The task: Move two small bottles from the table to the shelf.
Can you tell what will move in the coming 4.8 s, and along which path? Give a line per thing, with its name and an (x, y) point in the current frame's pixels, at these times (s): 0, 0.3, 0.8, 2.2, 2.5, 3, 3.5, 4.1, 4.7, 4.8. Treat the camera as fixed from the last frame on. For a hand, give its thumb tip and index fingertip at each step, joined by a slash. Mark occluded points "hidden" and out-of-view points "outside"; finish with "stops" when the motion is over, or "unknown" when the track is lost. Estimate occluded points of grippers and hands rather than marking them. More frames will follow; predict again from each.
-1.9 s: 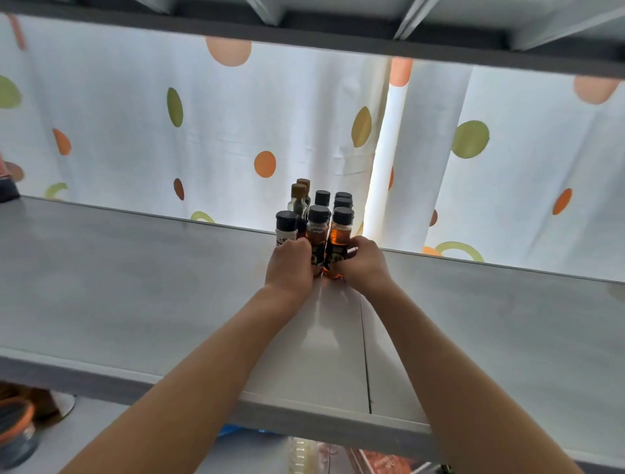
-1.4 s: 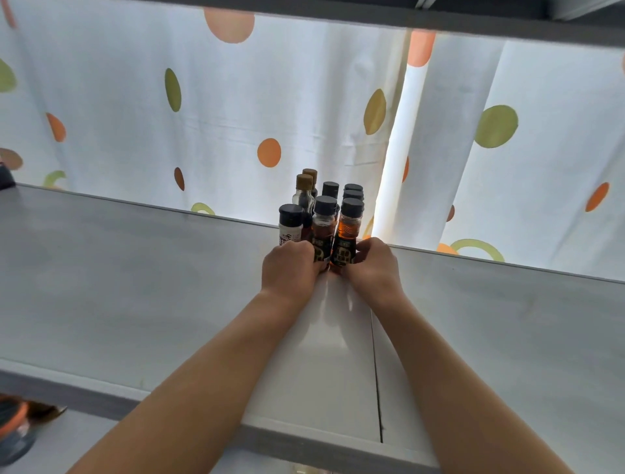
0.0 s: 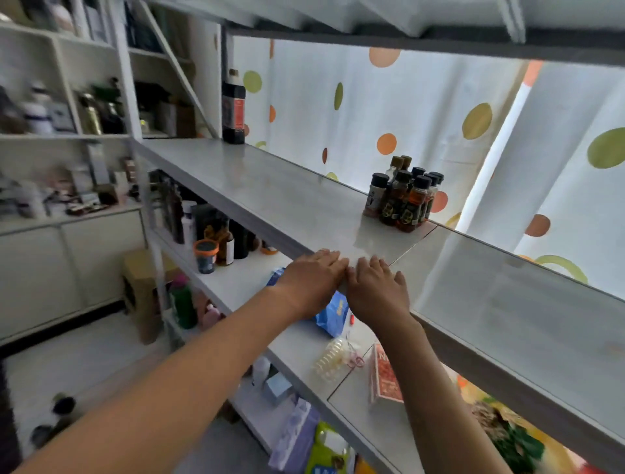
green-label jar with black lid: hidden hidden hidden hidden hidden hidden hidden outside (260, 282) (299, 261)
chili powder shaker with black cap: hidden hidden hidden hidden hidden hidden hidden outside (300, 285) (337, 266)
left hand: (331, 277)/(344, 255) (260, 317)/(261, 281) outside unknown
right hand: (353, 267)/(361, 260) (285, 306)/(300, 274) outside unknown

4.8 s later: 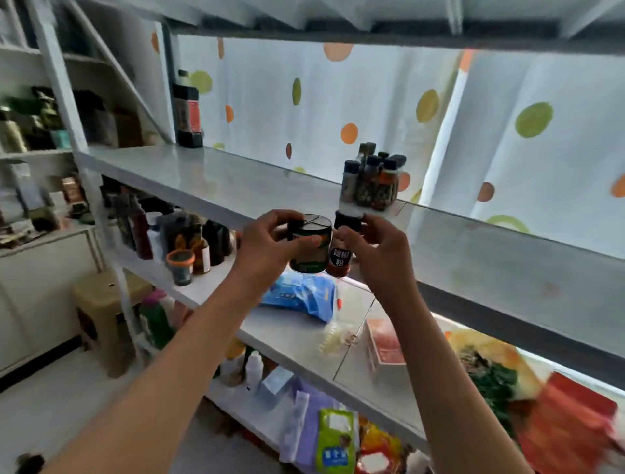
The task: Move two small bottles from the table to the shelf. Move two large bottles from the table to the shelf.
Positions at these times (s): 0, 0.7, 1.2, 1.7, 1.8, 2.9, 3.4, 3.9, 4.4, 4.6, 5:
green-label jar with black lid: (310, 244) (349, 200) (355, 200) (354, 198) (355, 191) stops
chili powder shaker with black cap: (343, 244) (375, 197) (374, 196) (376, 191) stops
left hand: (317, 243)/(304, 219) (352, 189)/(348, 176) (354, 190)/(351, 176) (348, 194)/(347, 170) (341, 193)/(339, 168) outside unknown
right hand: (340, 229)/(344, 219) (371, 181)/(378, 183) (372, 181)/(378, 181) (379, 188)/(392, 188) (375, 194)/(391, 176) outside unknown

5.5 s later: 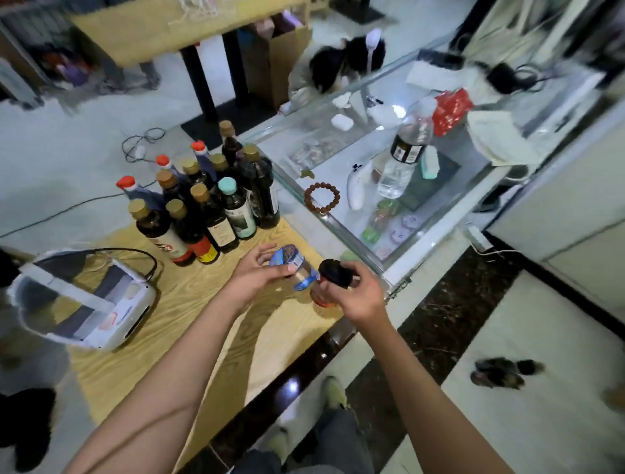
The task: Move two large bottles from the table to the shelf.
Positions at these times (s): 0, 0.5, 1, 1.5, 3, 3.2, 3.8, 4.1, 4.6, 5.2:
blue-label spice jar: (294, 268) (456, 329) hidden hidden hidden hidden hidden hidden hidden hidden
red-label spice jar with black lid: (330, 283) (516, 385) hidden hidden hidden hidden hidden hidden hidden hidden
left hand: (297, 271)/(281, 247) (462, 334)/(466, 281) unknown
right hand: (323, 287)/(337, 271) (523, 391)/(569, 367) unknown

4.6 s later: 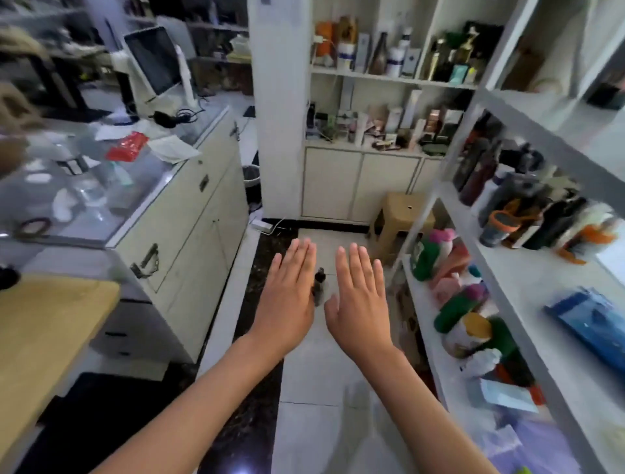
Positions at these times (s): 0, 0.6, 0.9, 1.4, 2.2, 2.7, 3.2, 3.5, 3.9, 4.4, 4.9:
soy sauce bottle with white and red label: hidden outside outside outside outside outside outside outside (75, 209) (306, 177) (429, 122)
vinegar bottle with red and yellow label: hidden outside outside outside outside outside outside outside (117, 209) (345, 185) (460, 135)
left hand: (306, 285)/(307, 242) outside outside outside outside outside outside outside (66, 159)/(61, 152) (327, 121)/(320, 116) (467, 68)/(463, 67)
right hand: (336, 297)/(343, 250) outside outside outside outside outside outside outside (89, 170)/(90, 151) (348, 129)/(353, 122) (479, 77)/(480, 76)

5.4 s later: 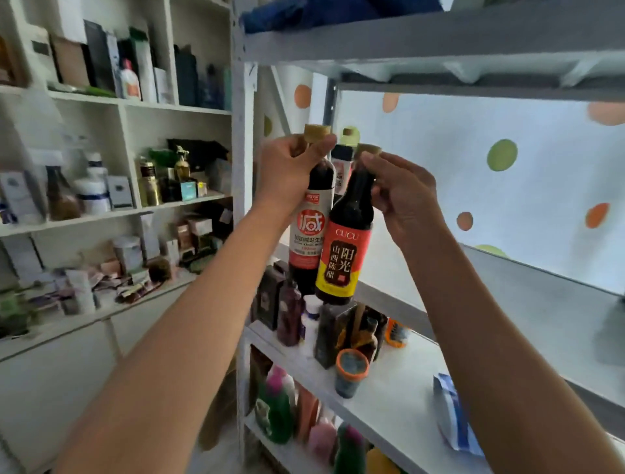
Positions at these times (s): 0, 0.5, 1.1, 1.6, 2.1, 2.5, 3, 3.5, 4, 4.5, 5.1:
soy sauce bottle with white and red label: (311, 217) (355, 211) (355, 210) (355, 197) (356, 185) (360, 181) (359, 179) (358, 182) (358, 182) (358, 182) hidden
vinegar bottle with red and yellow label: (347, 231) (386, 218) (382, 219) (374, 207) (375, 191) (378, 186) (377, 185) (377, 188) (377, 188) (377, 188) hidden
left hand: (337, 143)/(328, 155) (375, 158)/(370, 171) (359, 243)/(343, 224) (357, 227)/(348, 215) (358, 207)/(351, 200) (360, 203)/(354, 194) (359, 202)/(351, 200) (352, 233)/(344, 230) (348, 269)/(342, 253) (329, 387)/(309, 349) unknown
right hand: (360, 161)/(358, 161) (392, 174)/(391, 167) (375, 240)/(395, 212) (371, 227)/(384, 212) (371, 208)/(382, 196) (372, 203)/(386, 193) (373, 204)/(386, 194) (370, 236)/(376, 236) (356, 272)/(361, 258) (357, 387)/(349, 344) unknown

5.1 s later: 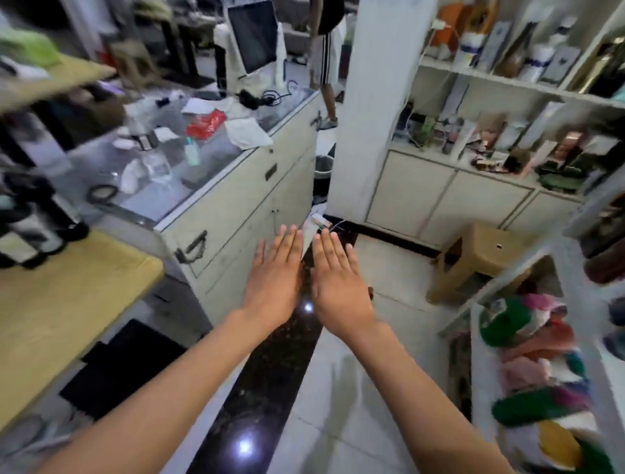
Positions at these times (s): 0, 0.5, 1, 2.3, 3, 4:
dark jug with red cap: hidden outside outside outside outside (60, 201)
dark bottle with brown cap and maroon label: hidden outside outside outside outside (120, 211)
left hand: (299, 263)/(296, 224) outside outside outside outside (98, 173)/(61, 125)
right hand: (319, 269)/(318, 235) outside outside outside outside (101, 185)/(118, 150)

